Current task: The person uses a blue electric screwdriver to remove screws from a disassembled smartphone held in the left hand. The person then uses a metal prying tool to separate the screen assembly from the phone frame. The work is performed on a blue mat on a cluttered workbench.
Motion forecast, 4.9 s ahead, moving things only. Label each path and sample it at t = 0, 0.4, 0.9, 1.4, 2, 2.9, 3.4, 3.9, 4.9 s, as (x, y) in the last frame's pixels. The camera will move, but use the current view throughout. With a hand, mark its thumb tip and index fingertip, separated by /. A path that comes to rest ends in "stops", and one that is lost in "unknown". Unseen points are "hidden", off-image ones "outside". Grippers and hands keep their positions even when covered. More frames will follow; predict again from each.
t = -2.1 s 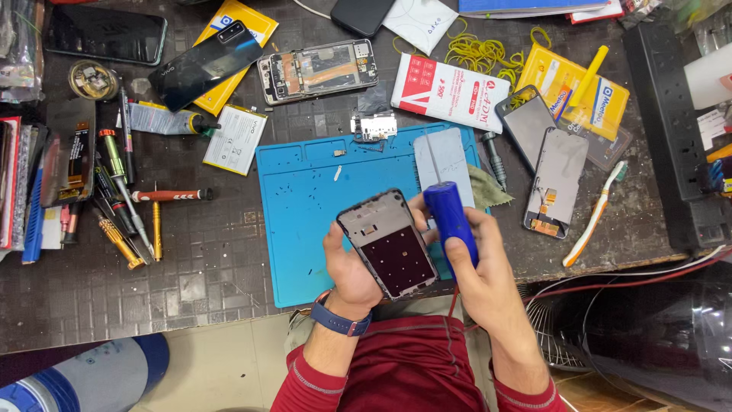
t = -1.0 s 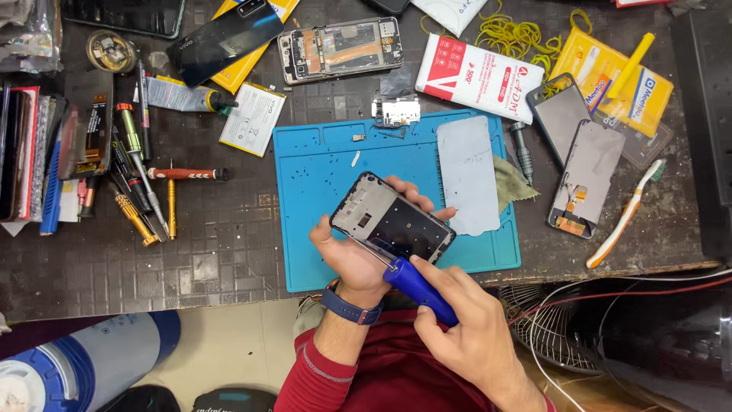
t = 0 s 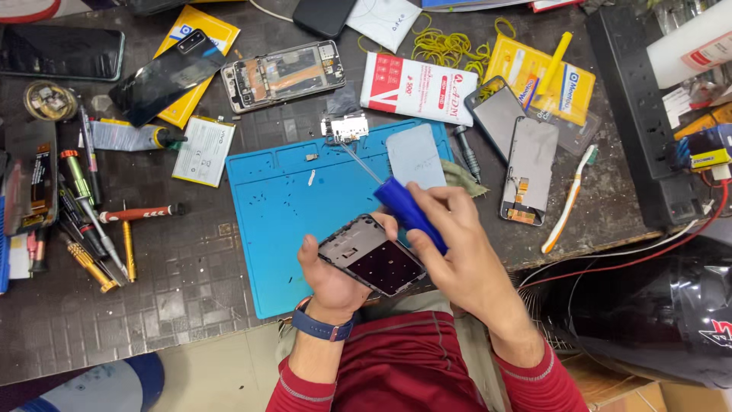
smartphone frame without screen: (372, 255) (363, 253) (359, 251) (358, 248) (360, 248) (363, 247) (360, 245) (360, 248) (346, 239)
blue electric screwdriver: (409, 214) (395, 213) (395, 213) (395, 213) (395, 213) (395, 213) (395, 213) (395, 213) (440, 256)
blue and yellow power adapter: (708, 148) (708, 148) (708, 143) (694, 143) (701, 140) (684, 110) (686, 104) (673, 110) hidden
left hand: (294, 232)/(380, 230) (282, 237)/(370, 234) (280, 232)/(364, 225) (279, 229)/(363, 223) (279, 232)/(365, 224) (281, 232)/(366, 225) (280, 229)/(364, 223) (279, 231)/(364, 223) (268, 238)/(327, 201)
right hand: (411, 234)/(411, 186) (553, 173)/(565, 145) (685, 151)/(697, 146) (689, 131)/(694, 132) (697, 117)/(686, 118) (681, 70)/(663, 72) (669, 96)/(684, 106) (644, 135)/(662, 119) (431, 265)/(438, 224)

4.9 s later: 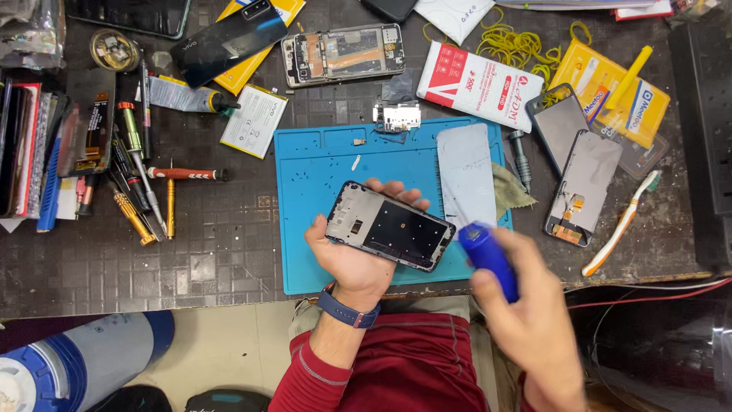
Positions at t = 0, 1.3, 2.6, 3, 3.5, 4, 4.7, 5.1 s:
smartphone frame without screen: (390, 227) (396, 232) (396, 233) (396, 231) (394, 230) (394, 228) (435, 255) (454, 281)
blue electric screwdriver: (488, 261) (428, 295) (427, 283) (423, 284) (422, 292) (413, 313) (518, 273) (542, 259)
left hand: (314, 212)/(376, 185) (331, 226)/(359, 192) (330, 227)/(364, 196) (329, 229)/(361, 195) (330, 232)/(354, 194) (332, 238)/(349, 204) (364, 257)/(388, 218) (452, 293)/(471, 286)
right hand: (474, 268)/(488, 228) (415, 307)/(414, 259) (421, 298)/(411, 250) (416, 299)/(406, 251) (413, 307)/(407, 258) (404, 327)/(404, 282) (482, 266)/(501, 257) (500, 257)/(519, 239)

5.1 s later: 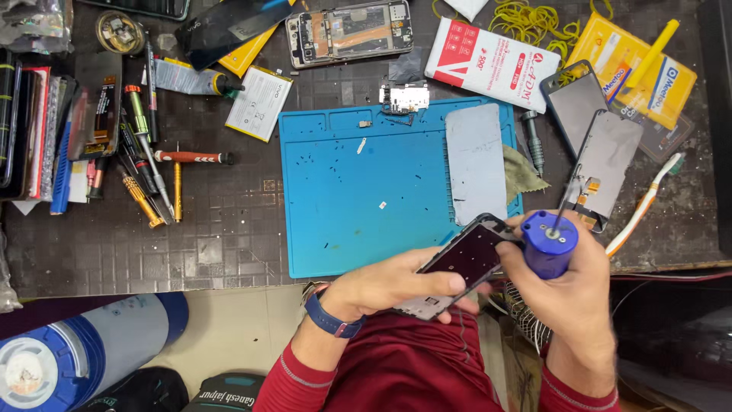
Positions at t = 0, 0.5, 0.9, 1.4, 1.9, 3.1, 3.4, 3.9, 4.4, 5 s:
smartphone frame without screen: (456, 267) (363, 185) (356, 183) (351, 184) (340, 189) (329, 186) (330, 184) (328, 190) (333, 187) (339, 188)
blue electric screwdriver: (548, 244) (454, 300) (443, 307) (442, 305) (431, 312) (437, 303) (432, 310) stops
left hand: (453, 279)/(475, 272) (306, 180)/(401, 161) (301, 184)/(395, 157) (296, 189)/(386, 155) (287, 204)/(366, 158) (278, 208)/(356, 157) (279, 208)/(360, 155) (291, 231)/(357, 162) (293, 224)/(364, 161) (281, 210)/(367, 160)
right hand: (505, 242)/(524, 223) (436, 313)/(451, 259) (427, 320)/(430, 261) (427, 318)/(428, 260) (414, 323)/(421, 271) (420, 312)/(431, 261) (416, 321)/(425, 271) (417, 325)/(428, 281) (417, 325)/(430, 277) (415, 324)/(429, 274)

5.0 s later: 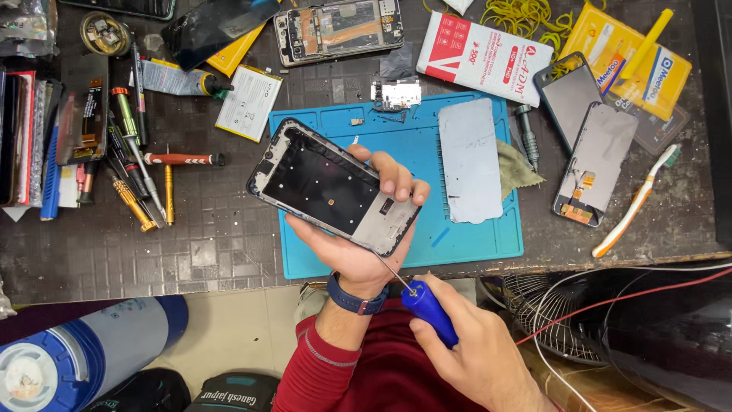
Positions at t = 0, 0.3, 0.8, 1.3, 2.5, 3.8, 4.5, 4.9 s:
smartphone frame without screen: (334, 188) (339, 189) (347, 192) (350, 192) (425, 231) (391, 217) (395, 215) (397, 215)
blue electric screwdriver: (430, 312) (431, 311) (432, 312) (432, 311) (527, 276) (437, 298) stops
left hand: (275, 212)/(362, 160) (286, 221)/(368, 164) (303, 237)/(377, 168) (307, 235)/(375, 168) (279, 217)/(367, 162) (259, 211)/(324, 180) (261, 213)/(327, 177) (266, 215)/(335, 186)
right hand: (415, 324)/(428, 273) (414, 324)/(428, 273) (417, 323)/(430, 273) (418, 322)/(433, 274) (486, 269)/(506, 251) (422, 312)/(430, 264) stops

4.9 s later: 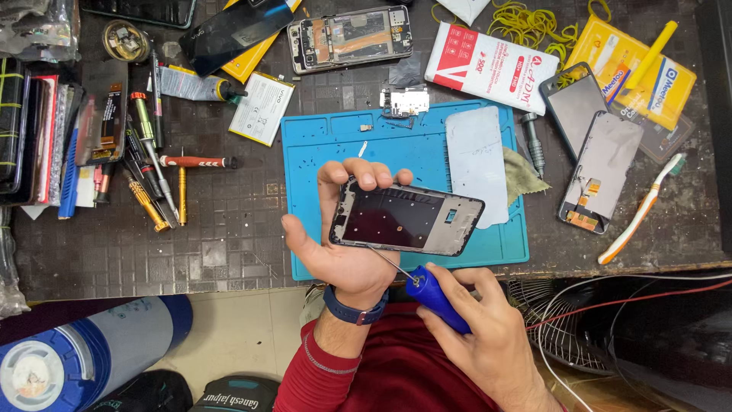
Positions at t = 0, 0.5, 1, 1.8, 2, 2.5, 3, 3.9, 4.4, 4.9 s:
smartphone frame without screen: (406, 217) (412, 219) (405, 221) (396, 214) (396, 212) (398, 212) (395, 213) (384, 212) (392, 213) (396, 219)
blue electric screwdriver: (438, 300) (438, 295) (441, 296) (433, 307) (428, 311) (421, 315) (418, 315) (421, 312) (418, 310) (455, 315)
left hand: (279, 216)/(346, 188) (287, 214)/(352, 189) (279, 215)/(345, 194) (286, 216)/(331, 202) (305, 210)/(329, 203) (322, 217)/(326, 203) (312, 212)/(324, 204) (281, 214)/(306, 207) (301, 213)/(319, 206) (304, 204)/(313, 194)
right hand: (422, 314)/(432, 265) (420, 311)/(430, 262) (425, 310)/(432, 263) (416, 321)/(428, 272) (411, 325)/(423, 276) (406, 329)/(416, 282) (401, 329)/(411, 282) (405, 324)/(418, 279) (402, 320)/(414, 277) (428, 312)/(445, 287)

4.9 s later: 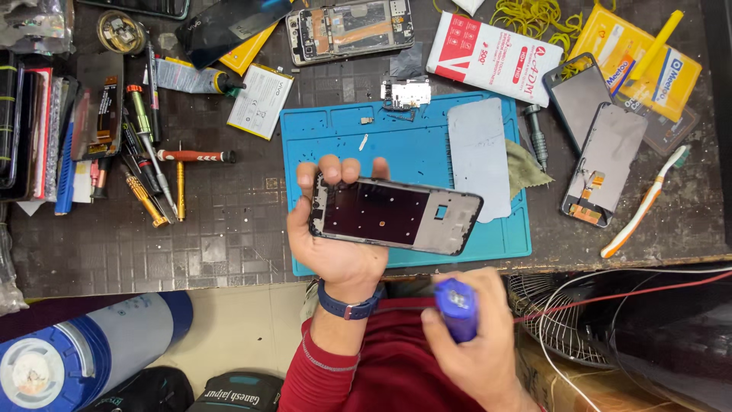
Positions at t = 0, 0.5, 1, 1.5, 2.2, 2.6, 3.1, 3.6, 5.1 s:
smartphone frame without screen: (396, 213) (421, 219) (421, 224) (405, 237) (399, 238) (400, 249) (412, 251) (434, 232) (398, 176)
blue electric screwdriver: (456, 309) (471, 253) (467, 243) (443, 248) (438, 245) (444, 248) (472, 248) (526, 255) (467, 260)
left hand: (302, 198)/(311, 187) (344, 207)/(353, 182) (455, 210)/(450, 169) (413, 213)/(395, 190) (383, 196)/(359, 187) (265, 50)/(261, 39) (417, 221)/(411, 211) (401, 205)/(451, 245) (373, 155)/(422, 184)
right hand: (429, 306)/(446, 281) (440, 259)/(452, 242) (435, 245)/(444, 230) (425, 255)/(435, 240) (422, 256)/(427, 228) (426, 263)/(432, 241) (446, 261)/(451, 249) (484, 249)/(505, 242) (468, 278)/(440, 227)

